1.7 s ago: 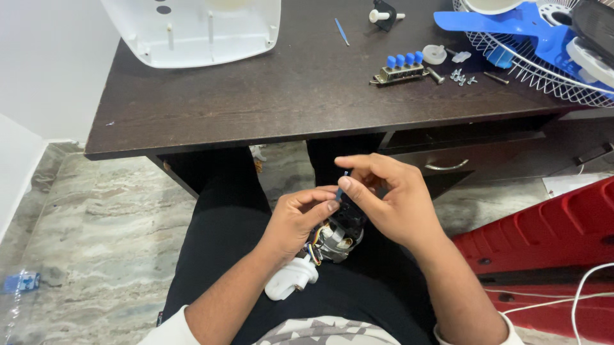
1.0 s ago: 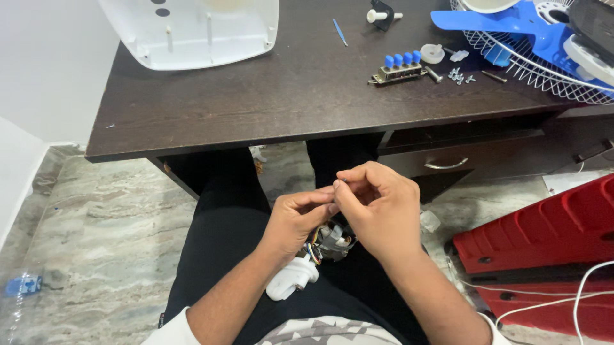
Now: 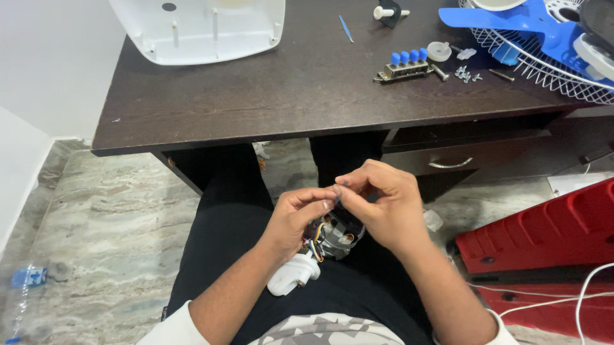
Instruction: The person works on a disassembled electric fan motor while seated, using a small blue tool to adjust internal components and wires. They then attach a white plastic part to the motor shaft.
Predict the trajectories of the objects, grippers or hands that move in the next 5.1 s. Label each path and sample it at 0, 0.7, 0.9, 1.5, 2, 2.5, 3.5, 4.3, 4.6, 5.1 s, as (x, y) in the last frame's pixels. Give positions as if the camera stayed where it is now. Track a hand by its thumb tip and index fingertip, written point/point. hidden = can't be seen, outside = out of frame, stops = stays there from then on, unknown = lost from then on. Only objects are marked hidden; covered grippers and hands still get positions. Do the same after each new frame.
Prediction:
small blue screwdriver: (338, 194) (335, 193) (334, 193) (338, 190) (350, 187) (350, 193) (345, 195) (341, 196) stops
left hand: (330, 204)/(339, 194) (331, 200)/(342, 195) (330, 199)/(340, 194) (323, 192)/(334, 185) (325, 195)/(342, 189) (315, 183)/(339, 177) (330, 193)/(346, 187) (330, 198)/(345, 194) (326, 194)/(340, 181) (328, 197)/(343, 192)
right hand: (341, 189)/(343, 183) (339, 192)/(340, 187) (336, 191)/(338, 186) (335, 194)/(339, 191) (348, 183)/(351, 179) (352, 192)/(354, 181) (347, 191)/(352, 188) (341, 194)/(349, 192) (343, 191)/(350, 186) (335, 202)/(341, 195)

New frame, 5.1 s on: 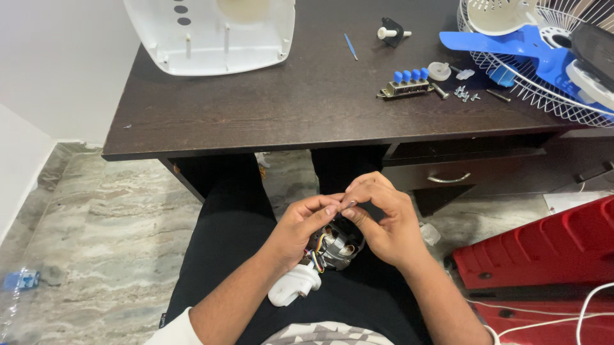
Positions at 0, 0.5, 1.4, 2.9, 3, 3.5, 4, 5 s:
left hand: (334, 208)/(348, 203) (335, 209)/(347, 204) (340, 208)/(351, 205) (335, 209)/(350, 203) (337, 211)/(350, 206) (339, 213)/(352, 204) (331, 208)/(342, 190) (327, 201)/(344, 199)
right hand: (341, 212)/(347, 205) (346, 201)/(356, 201) (350, 203)/(351, 202) (345, 197)/(352, 203) (345, 199)/(351, 205) (347, 208)/(346, 202) (340, 213)/(343, 207) (352, 206)/(354, 202)

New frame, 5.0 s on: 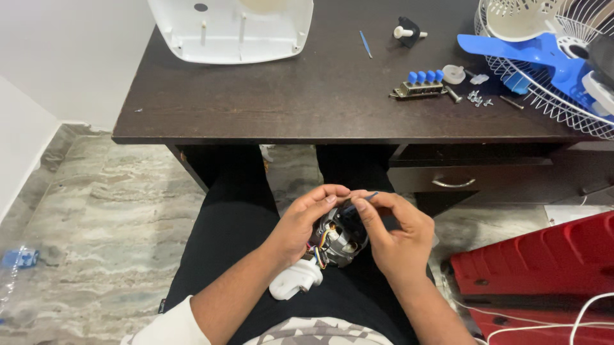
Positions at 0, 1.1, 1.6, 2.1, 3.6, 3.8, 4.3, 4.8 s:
small blue screwdriver: (360, 203) (356, 204) (358, 202) (354, 195) (347, 194) stops
left hand: (333, 197)/(349, 196) (334, 198)/(350, 206) (343, 205)/(353, 209) (344, 207)/(351, 211) (338, 205)/(347, 201) (334, 203)/(344, 195) (340, 208)/(350, 205) (340, 204)/(353, 199)
right hand: (358, 203)/(361, 199) (356, 208)/(361, 201) (355, 208)/(363, 209) (355, 203)/(359, 201) (347, 202)/(345, 195) stops

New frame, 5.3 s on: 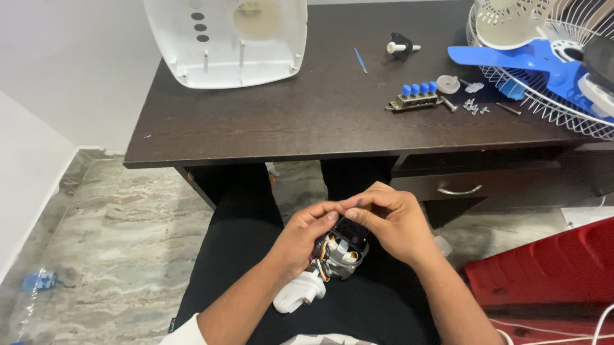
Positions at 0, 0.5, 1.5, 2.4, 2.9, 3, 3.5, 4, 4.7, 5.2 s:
small blue screwdriver: (345, 215) (351, 207) (344, 208) (347, 210) (347, 208) (346, 208) (347, 198) (347, 211) (347, 208) (347, 206)
right hand: (349, 215)/(347, 206) (342, 210)/(343, 203) (345, 208)/(346, 205) (351, 207)/(344, 203) (347, 208)/(344, 206) (345, 208)/(343, 205) (342, 202)/(345, 200) (349, 210)/(343, 209) (338, 211)/(337, 202) (346, 207)/(346, 199)

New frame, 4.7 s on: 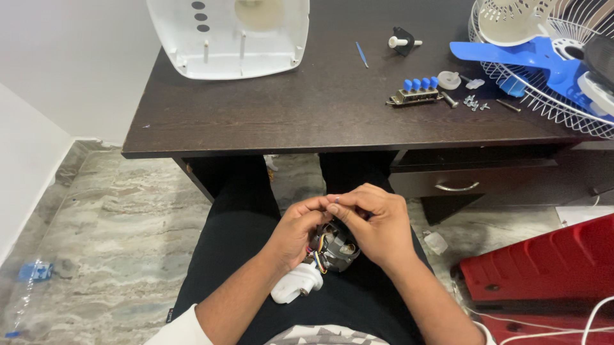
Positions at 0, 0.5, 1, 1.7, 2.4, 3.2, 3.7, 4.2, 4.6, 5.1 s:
right hand: (334, 206)/(333, 197) (342, 202)/(342, 194) (340, 200)/(342, 197) (340, 202)/(337, 200) (336, 196)/(339, 192) (339, 195)/(338, 190) (341, 192)/(343, 191) (342, 195)/(343, 190) (341, 201)/(342, 197) (341, 200)/(344, 198)

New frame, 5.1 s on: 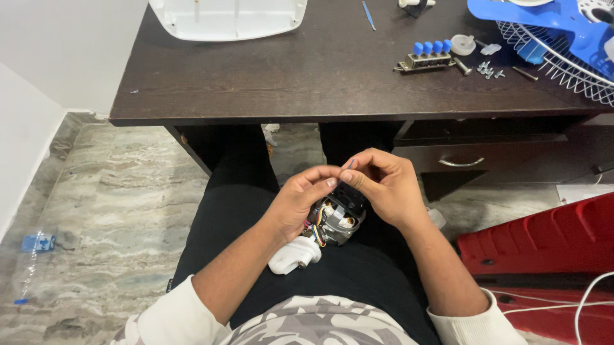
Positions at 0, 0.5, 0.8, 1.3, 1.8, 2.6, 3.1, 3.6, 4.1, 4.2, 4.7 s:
small blue screwdriver: (344, 173) (341, 180) (339, 179) (394, 179) (378, 197) (375, 203) (384, 201) (387, 206) (383, 204) (382, 204) (375, 212)
left hand: (332, 179)/(344, 173) (325, 175)/(348, 170) (322, 173)/(336, 162) (349, 198)/(350, 189) (341, 203)/(342, 200) (344, 206)/(346, 203) (342, 206)/(347, 200) (336, 211)/(342, 206) (339, 209)/(347, 196) (339, 210)/(346, 195) (342, 216)/(349, 198)
right hand: (344, 175)/(348, 173) (344, 180)/(348, 177) (341, 174)/(347, 177) (398, 174)/(397, 166) (385, 196)/(386, 186) (375, 201)/(382, 199) (390, 198)/(395, 196) (388, 203)/(387, 199) (388, 205)/(378, 201) (389, 208)/(376, 203) (381, 205)/(375, 204)

